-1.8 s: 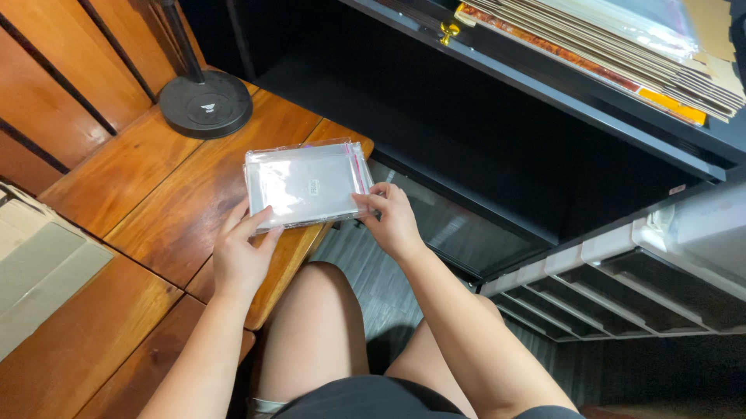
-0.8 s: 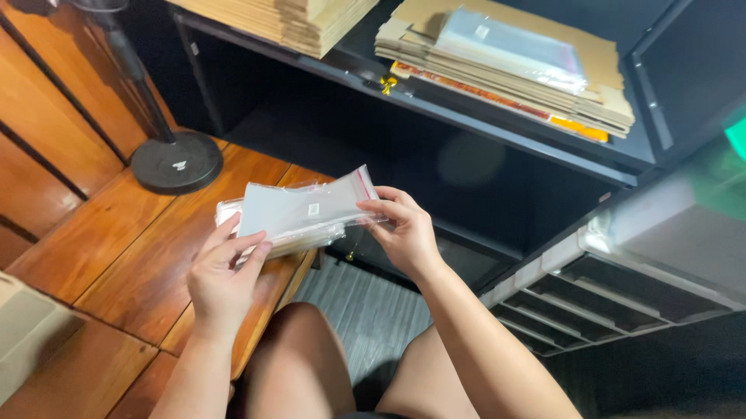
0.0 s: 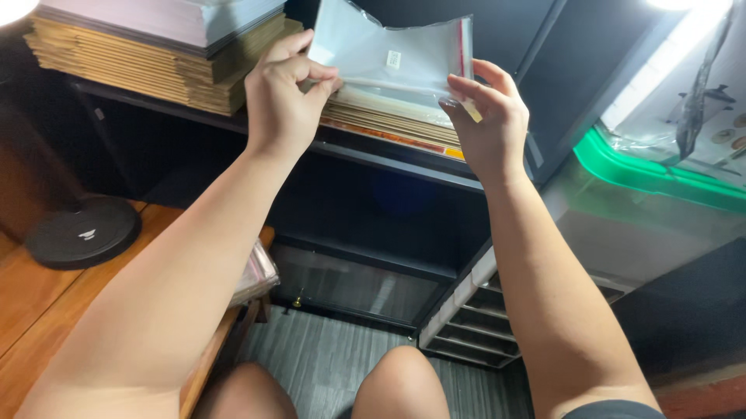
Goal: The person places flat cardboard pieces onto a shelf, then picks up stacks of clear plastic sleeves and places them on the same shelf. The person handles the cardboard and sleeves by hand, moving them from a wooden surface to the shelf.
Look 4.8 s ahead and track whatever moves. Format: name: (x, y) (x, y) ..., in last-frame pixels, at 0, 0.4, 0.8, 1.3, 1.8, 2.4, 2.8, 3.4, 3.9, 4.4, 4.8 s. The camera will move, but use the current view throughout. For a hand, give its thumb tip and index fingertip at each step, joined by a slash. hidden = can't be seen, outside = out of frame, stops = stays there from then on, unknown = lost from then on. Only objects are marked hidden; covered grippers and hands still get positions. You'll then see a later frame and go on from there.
clear plastic sleeve pack with white label and red strip: (390, 56) (413, 57) (406, 74) (403, 88) (403, 94) stops
left hand: (338, 79)/(334, 74) (365, 73)/(366, 68) (359, 82)/(362, 79) (350, 102)/(362, 91) (300, 180)/(278, 140) (170, 315)/(139, 294) (179, 325)/(166, 304) stops
right hand: (445, 102)/(450, 80) (453, 89)/(461, 74) (442, 99)/(449, 85) (445, 118)/(447, 105) (443, 134)/(446, 122) (281, 247)/(276, 230) (244, 301)/(244, 262) (242, 296)/(239, 266) (244, 295)/(240, 268) stops

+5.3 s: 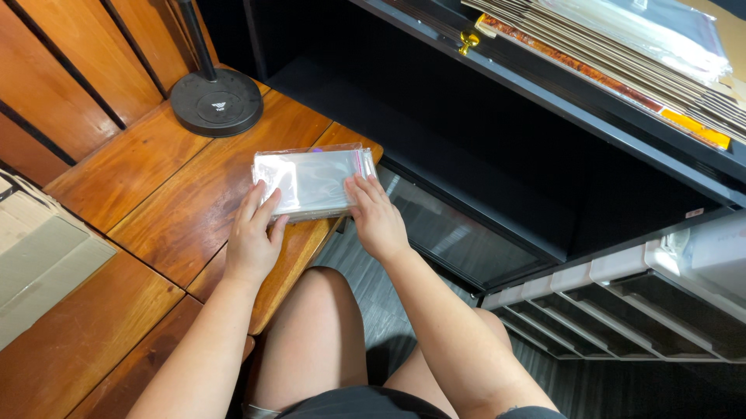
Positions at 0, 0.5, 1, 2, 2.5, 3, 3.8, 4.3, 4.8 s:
clear plastic sleeve pack with red strip: (311, 182) (311, 182) (315, 186) (320, 186) (434, 104) outside outside outside (644, 19)
left hand: (287, 218)/(279, 193) (288, 220)/(278, 195) (281, 220)/(273, 200) (281, 209)/(276, 195) (348, 134)/(344, 122) outside outside outside (549, 35)/outside
right hand: (352, 210)/(347, 183) (355, 211)/(347, 186) (358, 212)/(357, 192) (370, 199)/(370, 190) (479, 141)/(481, 131) (720, 27)/(738, 3) (733, 28)/(734, 2) (692, 51)/(694, 32) (723, 48)/(740, 29)

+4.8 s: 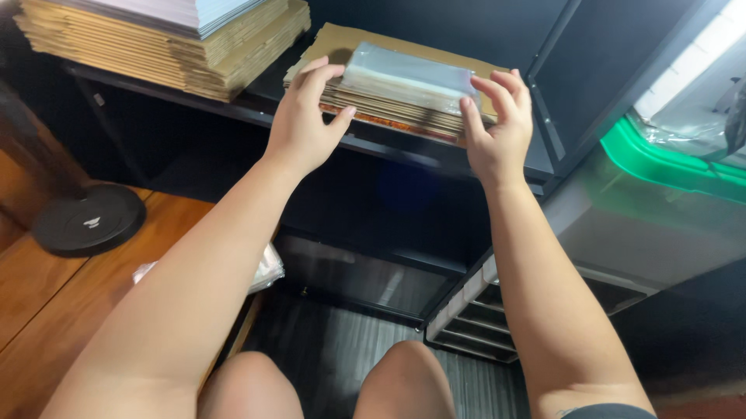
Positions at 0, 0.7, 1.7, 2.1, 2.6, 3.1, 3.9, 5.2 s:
clear plastic sleeve pack: (263, 268) (263, 268) (263, 268) (263, 268) (263, 268) (263, 268) (187, 279) (202, 273)
left hand: (351, 111)/(341, 72) (186, 316)/(168, 297) (184, 316)/(176, 293) (184, 316)/(175, 292) (181, 316)/(174, 293) (180, 317)/(174, 293) (178, 317)/(174, 303) (193, 291)/(191, 280)
right hand: (465, 100)/(470, 86) (301, 238)/(294, 227) (253, 283)/(242, 262) (253, 283)/(241, 262) (253, 284)/(241, 263) (247, 288)/(241, 263) (252, 289)/(242, 272) (282, 261)/(273, 252)

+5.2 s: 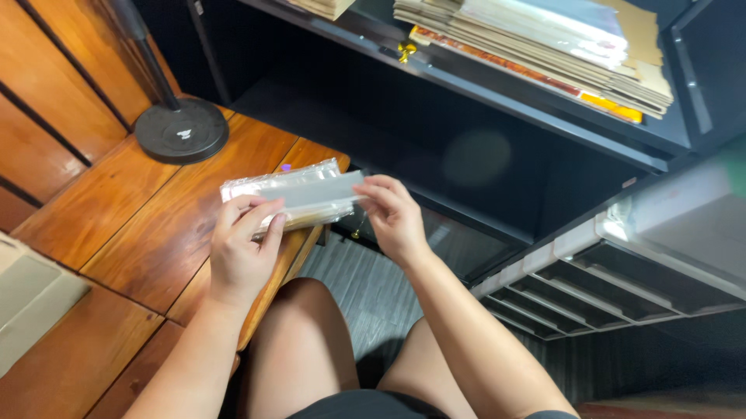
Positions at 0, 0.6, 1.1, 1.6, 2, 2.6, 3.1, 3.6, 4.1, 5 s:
clear plastic sleeve pack: (305, 194) (461, 34) outside outside (549, 4) (548, 22) stops
left hand: (281, 213)/(282, 202) (412, 59)/(411, 38) outside outside outside/(509, 0) (435, 54)/(440, 26) (276, 195)/(271, 175) (264, 238)/(244, 208) (259, 237)/(251, 212) (260, 238)/(250, 213)
right hand: (361, 199)/(356, 189) (520, 84)/(528, 54) (627, 8)/outside (616, 11)/outside (605, 28)/(591, 17) (604, 26)/(612, 7) (410, 148)/(409, 141) (337, 215)/(331, 193) (323, 219)/(320, 193) (329, 218)/(323, 195)

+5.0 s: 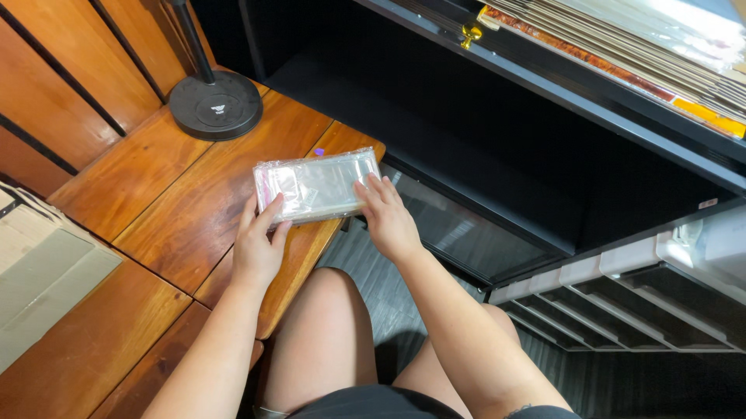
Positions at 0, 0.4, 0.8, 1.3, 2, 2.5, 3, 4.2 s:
clear plastic sleeve pack with white label and pink strip: (316, 186) (316, 186) (316, 186) (316, 186) (316, 186) (318, 190) (324, 204) outside
left hand: (289, 224)/(281, 197) (290, 224)/(281, 196) (289, 224)/(282, 197) (289, 223)/(281, 196) (290, 225)/(281, 199) (287, 233)/(283, 212) (292, 238)/(288, 220) outside
right hand: (361, 208)/(356, 184) (366, 210)/(358, 185) (367, 211)/(358, 186) (367, 211)/(357, 186) (366, 209)/(361, 189) (369, 215)/(365, 198) (381, 218)/(380, 202) outside

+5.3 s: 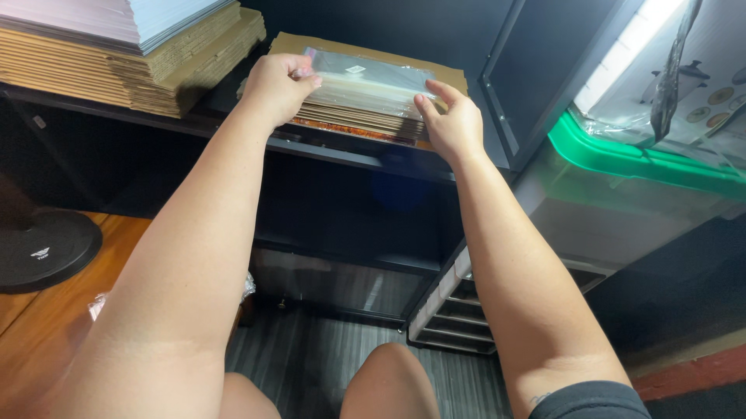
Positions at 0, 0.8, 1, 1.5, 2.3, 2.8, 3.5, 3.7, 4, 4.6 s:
clear plastic sleeve pack with white label and pink strip: (368, 76) (374, 92) stops
clear plastic sleeve pack with pink strip: (242, 285) (242, 285) (242, 285) (242, 285) (242, 285) (242, 285) (135, 305) (137, 306) (138, 307) (145, 316)
left hand: (319, 80)/(310, 59) (159, 260)/(127, 232) (123, 323)/(92, 304) (148, 346)/(121, 316) (150, 345)/(128, 319) (149, 346)/(127, 319) (151, 348)/(128, 321) (152, 349)/(128, 324) (151, 353)/(130, 329) (150, 362)/(128, 341)
right hand: (419, 95)/(427, 83) (301, 196)/(299, 184) (257, 253)/(251, 238) (233, 301)/(228, 272) (233, 300)/(228, 273) (234, 299)/(228, 273) (234, 299)/(228, 273) (236, 299)/(229, 277) (238, 301)/(230, 279) (244, 306)/(235, 288)

